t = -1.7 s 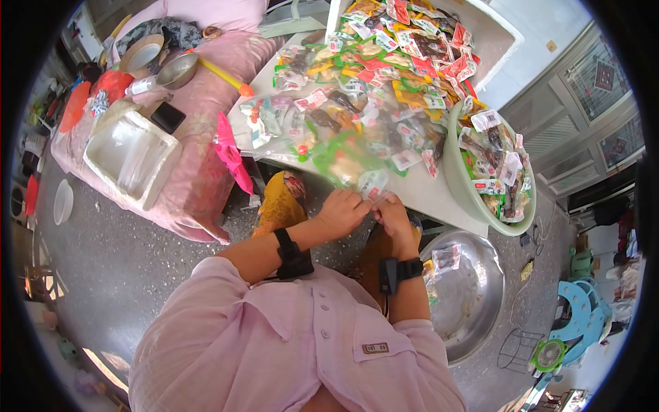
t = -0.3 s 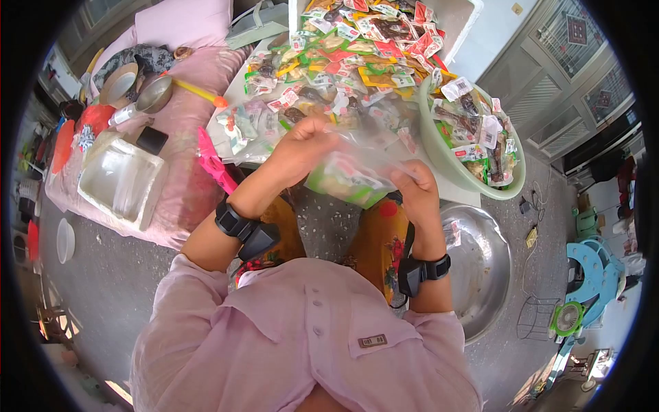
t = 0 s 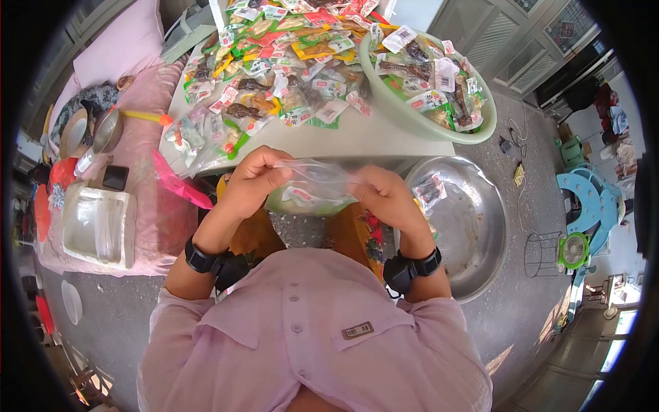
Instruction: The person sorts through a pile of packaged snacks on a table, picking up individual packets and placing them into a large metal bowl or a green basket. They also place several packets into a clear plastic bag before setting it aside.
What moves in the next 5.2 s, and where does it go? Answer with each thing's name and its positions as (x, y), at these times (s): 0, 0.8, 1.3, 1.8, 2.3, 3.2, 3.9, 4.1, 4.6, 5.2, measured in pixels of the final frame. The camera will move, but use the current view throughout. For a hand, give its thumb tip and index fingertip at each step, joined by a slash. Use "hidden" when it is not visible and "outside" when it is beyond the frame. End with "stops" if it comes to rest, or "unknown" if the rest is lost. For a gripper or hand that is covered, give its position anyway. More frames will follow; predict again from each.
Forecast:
clear bag of green snack packets: (312, 190) (449, 232) (369, 242) stops
clear bag of white-labelled snack packets: (209, 134) (209, 134) (209, 134) (209, 134) (200, 134) (195, 134) (200, 132) (202, 132) (201, 129) (201, 124)
left hand: (285, 172)/(283, 170) (261, 191)/(262, 192) (256, 194)/(257, 194) (185, 183)/(181, 177) (193, 166)/(192, 161) (160, 150)/(162, 151) (179, 147)/(179, 149) (183, 149)/(184, 151) (221, 165)/(222, 146) (242, 149)/(234, 134)
right hand: (354, 189)/(354, 186) (463, 238)/(461, 239) (452, 256)/(452, 255) (397, 177)/(397, 175) (353, 168)/(351, 165) (342, 167)/(344, 165) (339, 166)/(341, 164) (338, 166)/(340, 164) (330, 165)/(330, 163) (327, 168)/(328, 166)

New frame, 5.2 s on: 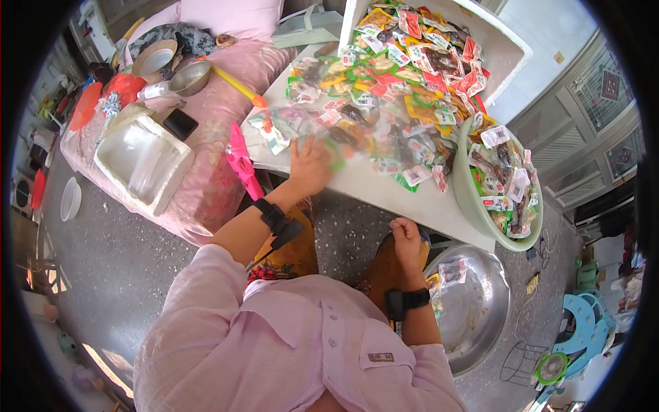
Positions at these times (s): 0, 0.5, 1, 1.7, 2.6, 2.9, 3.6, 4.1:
clear plastic zip bag: hidden (141, 155) (142, 155) (274, 147) (315, 196) (318, 197) (334, 180) (350, 146)
left hand: (329, 171)/(327, 154) (168, 157)/(157, 143) (141, 168)/(140, 166) (282, 187)/(273, 186) (341, 218)/(345, 218) (339, 222)/(340, 224) (329, 208)/(330, 201) (338, 176)/(338, 170)
right hand: (394, 224)/(395, 222) (399, 229)/(400, 227) (400, 231)/(401, 228) (374, 220)/(373, 216) (351, 210)/(344, 209) (354, 212)/(347, 212) (352, 205)/(349, 203) (360, 177)/(363, 172)

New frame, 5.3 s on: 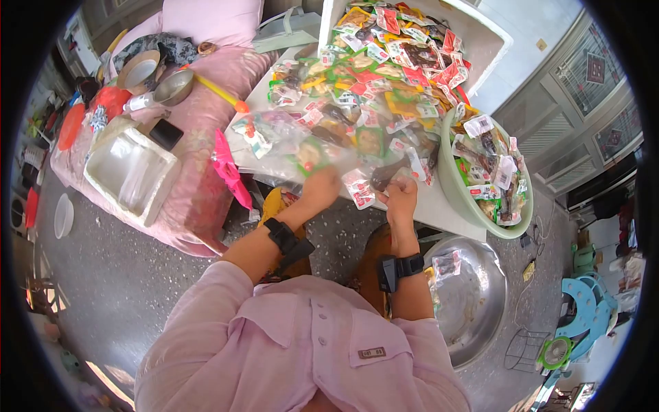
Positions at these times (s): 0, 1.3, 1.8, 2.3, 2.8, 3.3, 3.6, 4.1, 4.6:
clear plastic zip bag: (340, 157) (326, 158) (323, 164) (332, 156) (333, 154) (333, 154) (333, 154) (338, 158) (331, 158)
dark meat snack packet with red-white label: (379, 179) (353, 175) (320, 168) (326, 153) stops
dark meat snack packet with red-white label: (429, 160) (429, 160) (429, 160) (429, 160) (427, 158) (406, 161) (356, 177) (359, 186) (366, 182)
left hand: (336, 177)/(334, 176) (342, 182)/(341, 179) (341, 196)/(344, 190) (350, 191)/(353, 187) (342, 188)/(343, 185) (342, 186)/(344, 183) (338, 190)/(349, 173) (333, 192)/(345, 188) (334, 188)/(341, 174)
right hand: (390, 185)/(396, 176) (372, 195)/(371, 190) (338, 200)/(333, 202) (344, 185)/(340, 181) (423, 178)/(423, 173) (398, 179)/(398, 172) (346, 203)/(344, 193) (382, 172)/(381, 172) (393, 181)/(397, 178)

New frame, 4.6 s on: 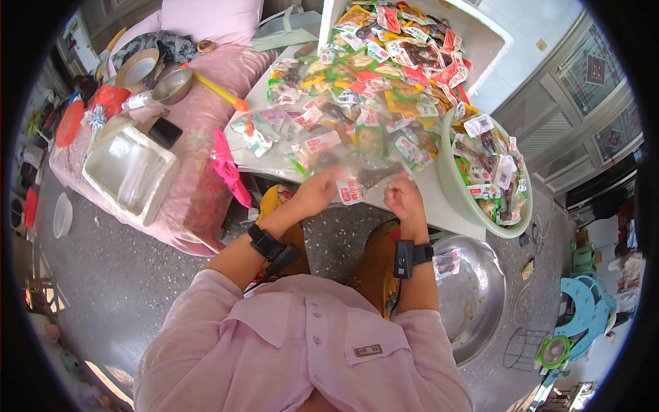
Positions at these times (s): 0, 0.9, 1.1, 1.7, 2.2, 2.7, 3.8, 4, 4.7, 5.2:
clear plastic zip bag: (332, 157) (329, 165) (332, 165) (328, 164) (329, 163) (329, 177) (328, 146) (328, 150) (338, 157) (338, 160)
dark meat snack packet with red-white label: (367, 181) (366, 206) (347, 189) (335, 174) hidden hidden hidden hidden hidden hidden
dark meat snack packet with red-white label: (335, 115) (335, 115) (335, 115) (335, 115) (335, 115) (327, 133) (414, 181) (405, 212) (356, 178) (344, 165)
left hand: (334, 187)/(341, 174) (348, 202)/(355, 191) (352, 204)/(357, 196) (359, 198)/(365, 190) (354, 199)/(353, 195) (344, 198)/(345, 196) (346, 178)/(345, 175) (348, 184)/(347, 182) (359, 192)/(360, 188) (343, 209)/(354, 193)
right hand: (393, 181)/(397, 177) (367, 217)/(372, 218) (351, 203)/(352, 198) (351, 189)/(347, 189) (381, 191)/(377, 192) (351, 155)/(347, 148) (438, 206)/(443, 209) (429, 230)/(435, 230) (376, 195)/(381, 194) (371, 191)/(371, 186)

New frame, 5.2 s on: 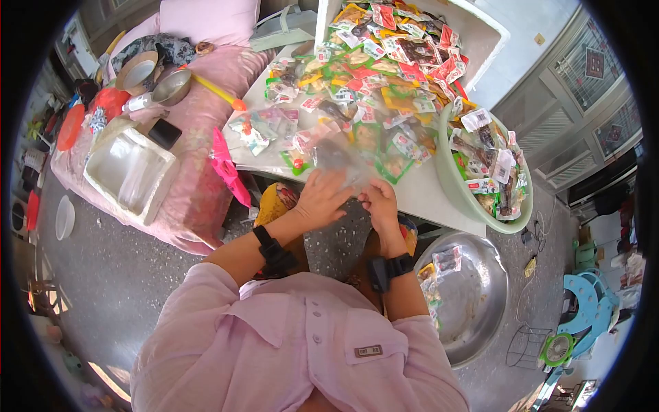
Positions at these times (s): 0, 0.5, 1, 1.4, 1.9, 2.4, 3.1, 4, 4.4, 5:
clear plastic zip bag: (335, 157) (347, 156) (371, 224) (389, 249) (468, 290) (440, 320) (434, 283) (439, 282) stops
left hand: (340, 205)/(350, 189) (343, 167)/(345, 164) (370, 196)/(371, 194) (369, 225)/(375, 214) (304, 212)/(305, 207) (303, 216)/(305, 210) (295, 212)/(297, 205) (140, 158)/(126, 150) (131, 179)/(129, 181) (131, 175)/(128, 180)
right hand: (368, 187)/(368, 182) (390, 191)/(396, 182) (392, 234)/(392, 200) (392, 242)/(395, 241) (480, 300)/(479, 304) (458, 330)/(456, 332) (430, 293)/(429, 293) (394, 235)/(395, 228) stops

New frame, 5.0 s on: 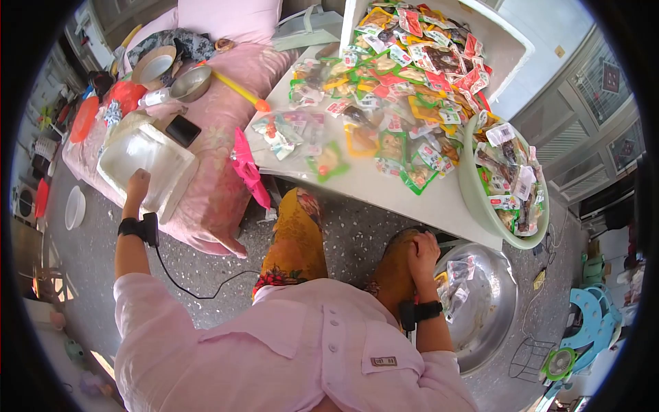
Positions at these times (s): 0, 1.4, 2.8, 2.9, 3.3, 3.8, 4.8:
clear plastic zip bag: (144, 160) (319, 196) (354, 150) (357, 150) (367, 155) (373, 156) (375, 157)
green-edged snack packet: (420, 172) (420, 172) (411, 176) (410, 174) (416, 197) (402, 189) (380, 162)
left hand: (147, 172)/(144, 177) (339, 208)/(338, 209) (343, 186)/(342, 185) (347, 185)/(347, 184) (370, 183)/(365, 182) (377, 185)/(375, 182) (376, 190)/(374, 188)
right hand: (414, 245)/(415, 238) (360, 206)/(353, 207) (424, 165)/(428, 158) (425, 163)/(427, 157) (436, 196)/(436, 193) (415, 190)/(415, 189) (381, 178)/(378, 175)

